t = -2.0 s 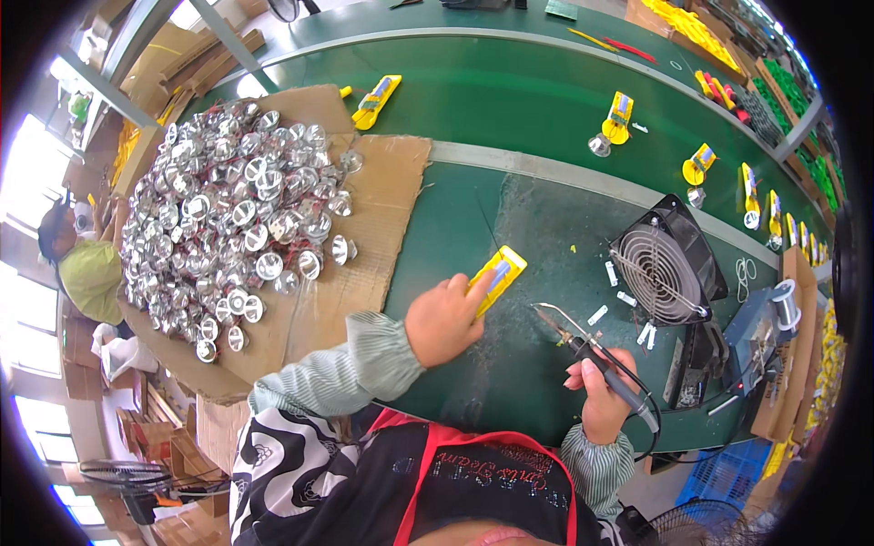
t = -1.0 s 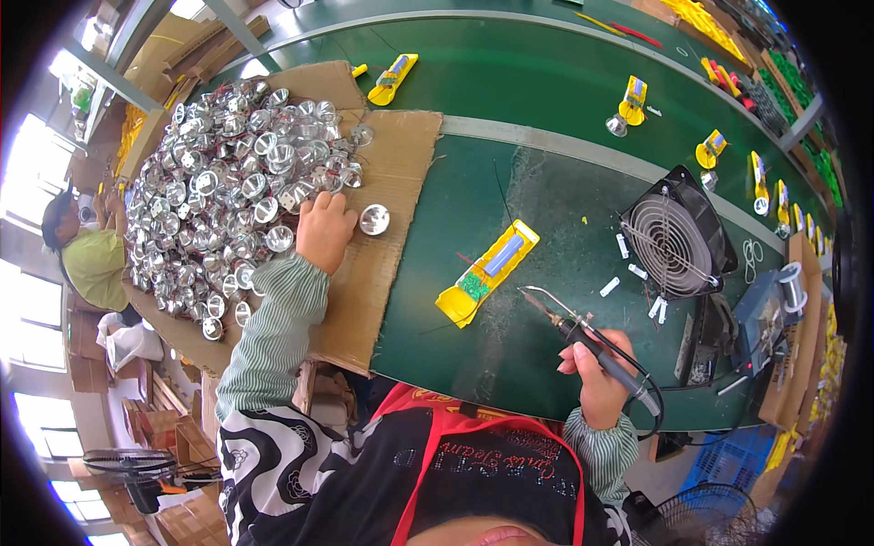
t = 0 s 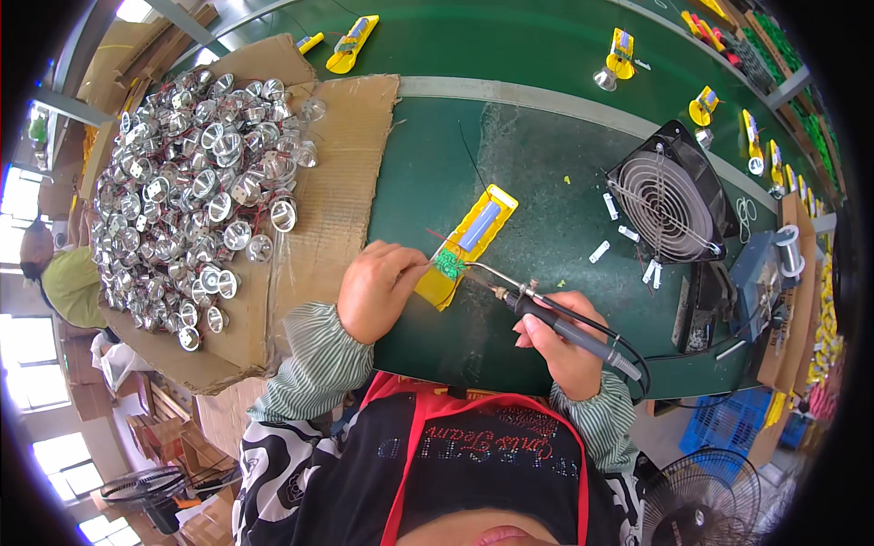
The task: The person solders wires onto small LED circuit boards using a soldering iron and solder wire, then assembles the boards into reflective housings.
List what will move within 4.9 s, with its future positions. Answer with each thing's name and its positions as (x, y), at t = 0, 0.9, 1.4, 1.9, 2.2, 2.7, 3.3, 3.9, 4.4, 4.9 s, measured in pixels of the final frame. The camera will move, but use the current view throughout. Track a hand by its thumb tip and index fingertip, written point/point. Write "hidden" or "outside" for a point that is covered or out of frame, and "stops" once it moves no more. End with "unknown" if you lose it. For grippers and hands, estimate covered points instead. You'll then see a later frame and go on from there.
soldering iron: (560, 325) (545, 311) (560, 322) (548, 317) (545, 316) (570, 320) (577, 313) (595, 292) (592, 299) (607, 311)
yellow flashlight housing with circuit board: (467, 244) (467, 244) (467, 244) (467, 244) (467, 244) (467, 244) (473, 227) (605, 50) (630, 60) (630, 60)
yellow flashlight housing with circuit board: (352, 44) (352, 44) (352, 44) (352, 44) (352, 44) (352, 44) (352, 44) (352, 44) (391, 37) (475, 94)
left hand: (421, 272)/(417, 267) (431, 275)/(426, 269) (431, 274)/(426, 268) (434, 286)/(430, 281) (431, 288)/(430, 283) (430, 282)/(425, 280) (428, 287)/(431, 256) (565, 70)/(556, 54) (357, 55)/(343, 29) (444, 133)/(433, 86)
right hand: (529, 321)/(536, 306) (515, 308)/(521, 294) (531, 320)/(538, 302) (519, 317)/(524, 299) (517, 315)/(521, 301) (541, 316)/(546, 300) (556, 308)/(554, 301) (576, 283)/(575, 279) (569, 285)/(566, 282) (584, 303)/(590, 289)

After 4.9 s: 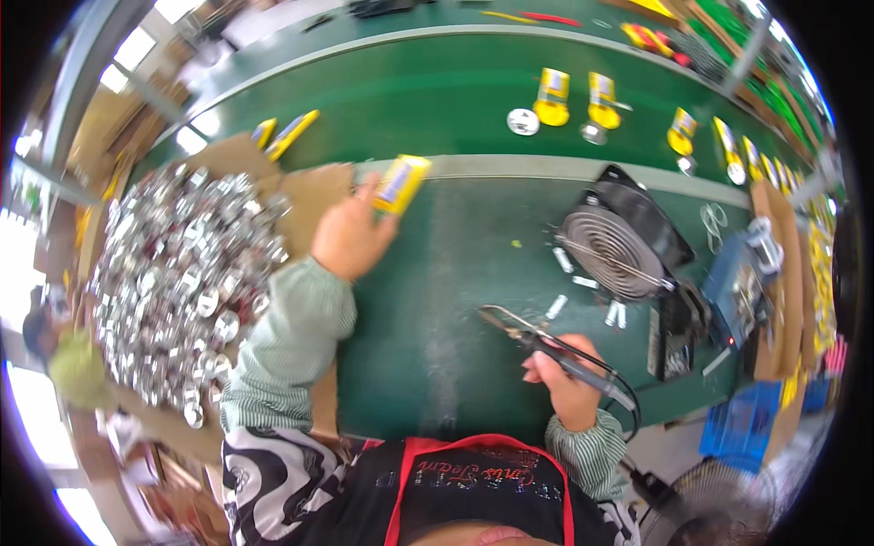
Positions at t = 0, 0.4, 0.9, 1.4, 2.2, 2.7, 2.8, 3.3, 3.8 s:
soldering iron: (563, 360) (556, 370) (553, 381) (539, 386) (497, 378) (491, 374) (492, 374) (508, 379) (510, 386)
yellow flashlight housing with circuit board: (393, 192) (412, 317) stops
silver LED reflector with wires: hidden (258, 315) (268, 311) (314, 351) hidden hidden hidden hidden (342, 361)
left hand: (389, 218)/(373, 174) (400, 348)/(383, 307) (262, 288)/(259, 290) (313, 313)/(312, 308) (387, 355)/(382, 352) (386, 354)/(382, 352) (386, 354)/(382, 352) (377, 355)/(377, 350) (358, 401)/(369, 389)
right hand: (538, 357)/(543, 342) (533, 368)/(540, 356) (528, 379)/(533, 363) (513, 385)/(519, 369) (466, 381)/(469, 364) (461, 377)/(465, 364) (463, 377)/(467, 362) (482, 382)/(486, 366) (483, 389)/(488, 371)

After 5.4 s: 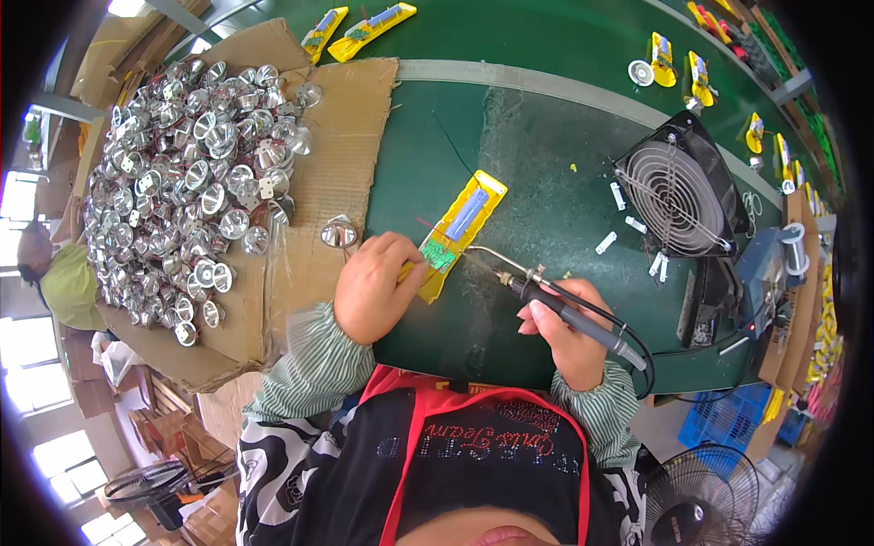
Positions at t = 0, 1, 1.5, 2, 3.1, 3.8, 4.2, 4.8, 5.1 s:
soldering iron: (563, 311) (599, 291) (600, 294) (611, 313) (590, 338) (577, 345) (569, 337) (556, 323) (556, 322)
yellow flashlight housing with circuit board: (370, 31) (370, 31) (393, 29) (448, 78) (473, 243) stops
silver LED reflector with wires: (337, 232) (337, 232) (337, 232) (337, 232) (315, 288) (380, 294) (392, 296) hidden hidden
left hand: (421, 275)/(411, 261) (587, 59)/(581, 39) (368, 51)/(373, 14) (423, 110)/(433, 57) (318, 325)/(300, 324) (367, 274)/(371, 255) (405, 268)/(405, 264) (427, 266)/(424, 260) (428, 263)/(424, 261)
right hand: (535, 307)/(541, 292) (578, 285)/(581, 275) (573, 286)/(575, 275) (584, 302)/(589, 290) (572, 337)/(583, 318) (556, 345)/(566, 325) (543, 336)/(550, 317) (528, 322)/(535, 303) (527, 321)/(534, 301)

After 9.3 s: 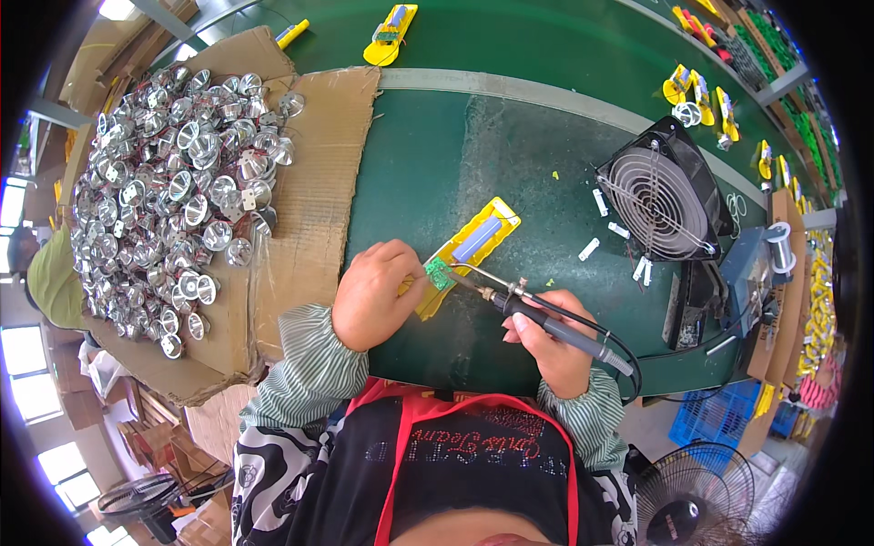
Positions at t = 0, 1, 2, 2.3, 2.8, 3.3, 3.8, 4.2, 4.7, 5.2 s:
soldering iron: (549, 324) (585, 334) (608, 301) (606, 301) (609, 320) (594, 334) (575, 333) (528, 312) (514, 303) (532, 308)
yellow flashlight housing with circuit board: (464, 255) (477, 264) (618, 44) stops
yellow flashlight housing with circuit board: (391, 34) (391, 34) (391, 34) (417, 28) (436, 193) (427, 235) stops
silver LED reflector with wires: hidden (432, 336) (616, 74) stops
left hand: (419, 282)/(414, 278) (416, 310)/(407, 291) (539, 49)/(538, 19) (424, 47)/(416, 9) (420, 237)/(439, 191) (225, 143)/(219, 139) (316, 218)/(312, 215) (394, 273)/(389, 269) (395, 278)/(388, 272) unknown
right hand: (516, 321)/(521, 307) (559, 328)/(561, 314) (594, 298)/(600, 290) (587, 298)/(594, 288) (588, 310)/(594, 298) (568, 325)/(578, 309) (549, 326)/(556, 310) (496, 312)/(503, 295) (483, 304)/(488, 289) (499, 306)/(505, 290)

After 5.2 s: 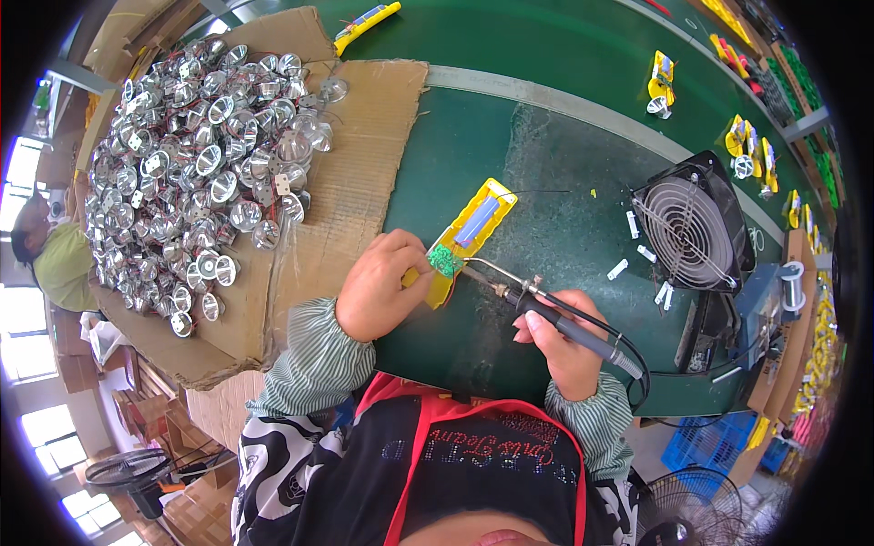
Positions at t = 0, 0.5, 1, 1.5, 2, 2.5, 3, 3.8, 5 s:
soldering iron: (563, 324) (576, 334) (561, 329) (543, 318) (542, 316) (557, 327) (593, 325) (620, 318) (614, 346)
yellow flashlight housing with circuit board: (464, 240) (464, 240) (464, 240) (464, 240) (464, 240) (464, 240) (473, 226) (661, 89) (661, 89)
silver LED reflector with wires: hidden (399, 307) hidden hidden hidden hidden (426, 291) (633, 108) (633, 108)
right hand: (531, 318)/(538, 303) (544, 326)/(551, 311) (530, 323)/(537, 307) (510, 313)/(518, 297) (508, 312)/(514, 295) (524, 320)/(532, 303) (572, 322)/(580, 308) (601, 310)/(608, 302) (594, 335)/(604, 320)

